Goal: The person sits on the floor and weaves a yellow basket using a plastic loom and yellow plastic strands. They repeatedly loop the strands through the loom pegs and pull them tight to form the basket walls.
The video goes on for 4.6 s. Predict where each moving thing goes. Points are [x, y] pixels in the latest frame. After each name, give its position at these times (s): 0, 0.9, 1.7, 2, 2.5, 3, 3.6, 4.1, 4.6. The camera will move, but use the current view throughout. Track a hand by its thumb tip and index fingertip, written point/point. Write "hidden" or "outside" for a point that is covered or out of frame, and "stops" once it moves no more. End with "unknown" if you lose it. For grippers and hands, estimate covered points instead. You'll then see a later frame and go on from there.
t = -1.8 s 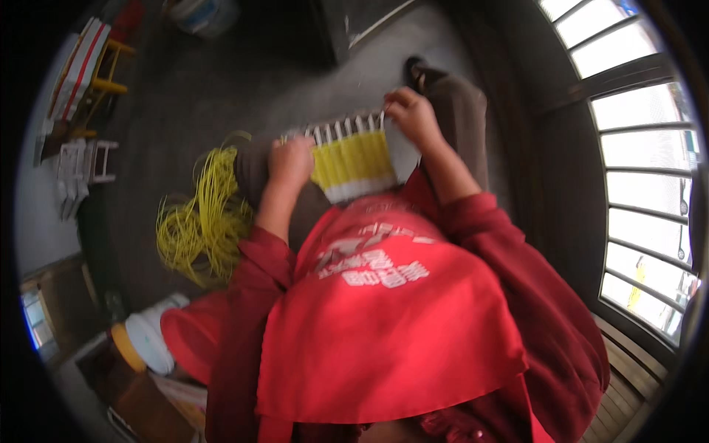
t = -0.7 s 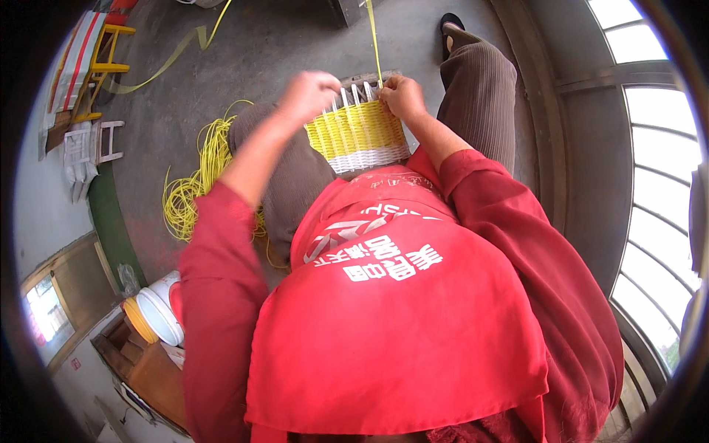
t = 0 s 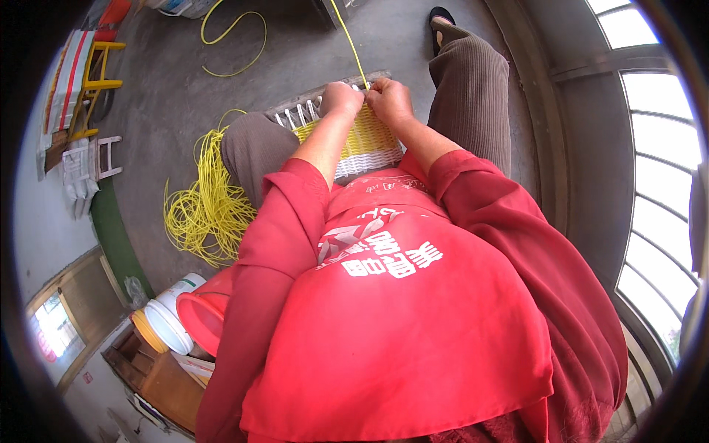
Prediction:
yellow plastic weaving strand: [349, 42] [344, 41] [309, 29] [315, 25] [314, 27] [316, 24] [320, 18] [378, 26] [410, 38]
left hand: [358, 96]/[352, 102] [354, 98]/[355, 98] [355, 111]/[360, 95] [356, 112]/[363, 104] [357, 109]/[363, 97] [353, 110]/[358, 109] [352, 106]/[355, 108] [345, 109]/[347, 106] [340, 124]/[342, 121]
right hand: [370, 93]/[372, 93] [367, 103]/[362, 101] [367, 106]/[362, 105] [366, 104]/[363, 103] [364, 108]/[359, 105] [365, 109]/[359, 107] [366, 100]/[363, 97] [369, 100]/[367, 101] [369, 101]/[368, 101]

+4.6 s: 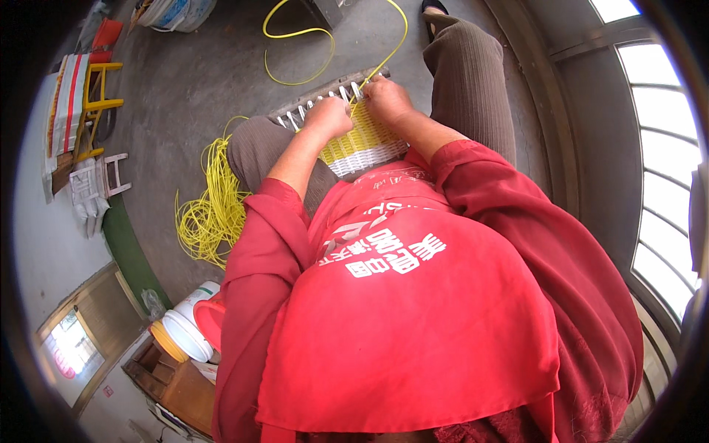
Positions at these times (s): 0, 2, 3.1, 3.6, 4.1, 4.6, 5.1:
yellow and white woven panel on loom frame: [354, 131] [336, 136] [342, 132] stops
yellow plastic weaving strand: [403, 31] [227, 105] [272, 50] [287, 58] [287, 65] [302, 45] [365, 0]
right hand: [370, 97]/[368, 97] [345, 97]/[344, 92] [351, 93]/[352, 90] [349, 94]/[348, 91] [349, 98]/[347, 94] [343, 117]/[346, 109] [349, 110]/[346, 111]

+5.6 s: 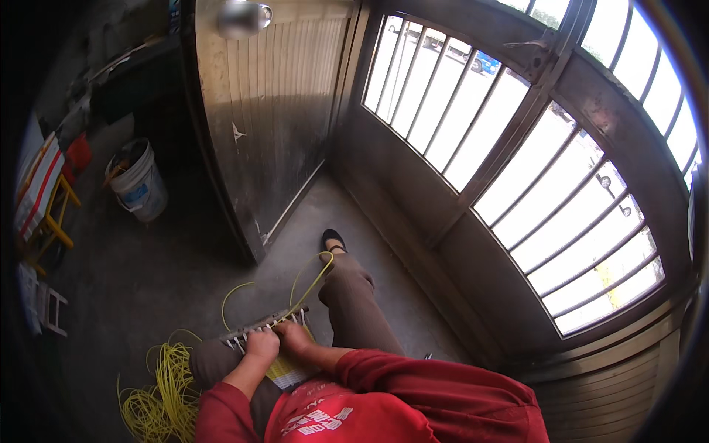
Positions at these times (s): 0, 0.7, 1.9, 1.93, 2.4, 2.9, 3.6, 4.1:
yellow plastic weaving strand: [321, 271] [318, 271] [316, 269] [317, 270] [313, 290] [310, 287] [259, 275] [253, 301]
left hand: [272, 338]/[269, 337] [268, 336]/[269, 330] [272, 343]/[277, 340] [271, 343]/[277, 341] [270, 336]/[271, 338] [270, 344]/[270, 346] [280, 382]/[278, 379] [303, 398]/[302, 389]
right hand: [278, 336]/[276, 333] [279, 333]/[279, 333] [280, 336]/[281, 334] [280, 335]/[281, 335] [280, 336]/[280, 335] [282, 337]/[282, 337] [283, 337]/[283, 335] [258, 361]/[270, 357]

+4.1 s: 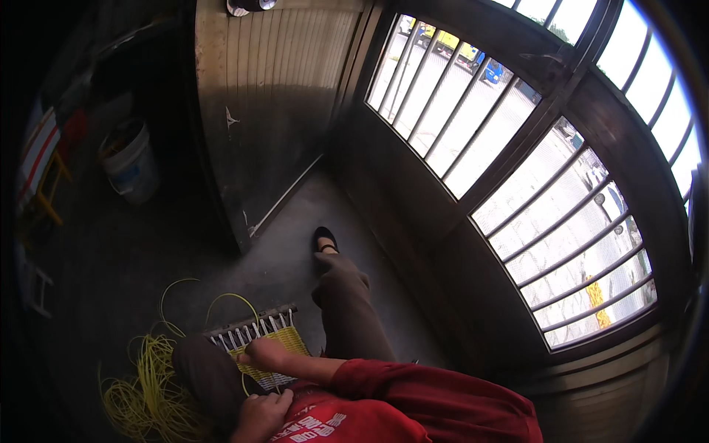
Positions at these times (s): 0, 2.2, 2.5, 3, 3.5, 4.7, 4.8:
yellow plastic weaving strand: [238, 299] [265, 441] [258, 346] [295, 317] [325, 284] [248, 373] [248, 372]
right hand: [242, 361]/[254, 357] [260, 415]/[241, 406] [266, 351]/[249, 353] [303, 295]/[293, 297] [329, 258]/[325, 258] [251, 336]/[249, 332] [251, 338]/[249, 333]

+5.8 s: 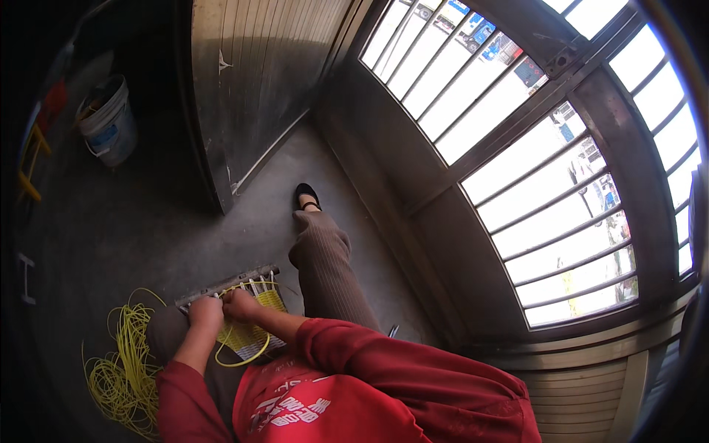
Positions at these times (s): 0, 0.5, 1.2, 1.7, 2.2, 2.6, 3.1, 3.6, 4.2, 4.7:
yellow and white woven panel on loom frame: [241, 319] [246, 316] [249, 314] [249, 317] [245, 317] [247, 316] [244, 316] [247, 313] [259, 300] [268, 292]
yellow plastic weaving strand: [233, 363] [210, 309] [211, 373] [227, 376] [190, 326] [186, 329] [226, 359] hidden hidden hidden
left hand: [214, 307]/[215, 309] [190, 356]/[189, 357] unknown
right hand: [225, 308]/[225, 307] [244, 285]/[243, 281] [251, 284]/[248, 280] [238, 297]/[234, 293] [237, 298]/[239, 294] [241, 297]/[240, 294] [241, 308]/[241, 303] [270, 282]/[278, 274] [287, 284]/[289, 279] [272, 306]/[270, 296]

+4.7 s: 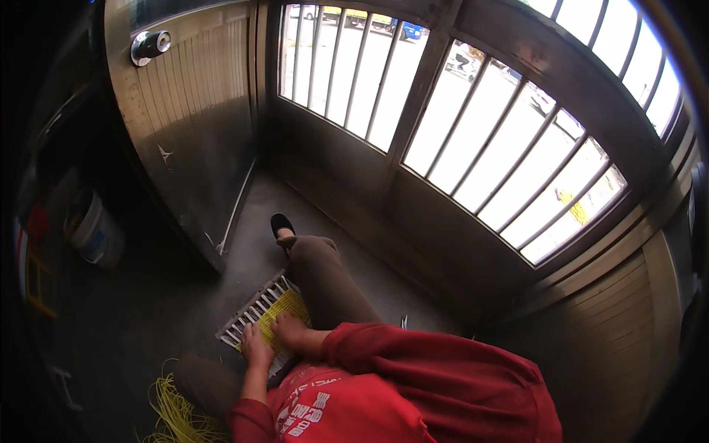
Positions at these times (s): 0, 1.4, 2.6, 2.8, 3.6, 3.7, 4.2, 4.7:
yellow plastic weaving strand: hidden [191, 311] [228, 300] [211, 292] [206, 285] [205, 287] [200, 287] [196, 280]
left hand: [263, 339]/[259, 325] [64, 339]/[56, 320] [245, 328]/[249, 327] [246, 333]/[248, 327] [255, 331]/[252, 328] [255, 331]/[252, 328] [249, 331]/[250, 331] [247, 344]/[247, 344]
right hand: [281, 332]/[277, 324] [249, 331]/[248, 329] [253, 328]/[256, 326] [253, 331]/[254, 329] [251, 335]/[257, 328] [254, 335]/[260, 330] [253, 328]/[256, 328] [258, 331]/[257, 326]

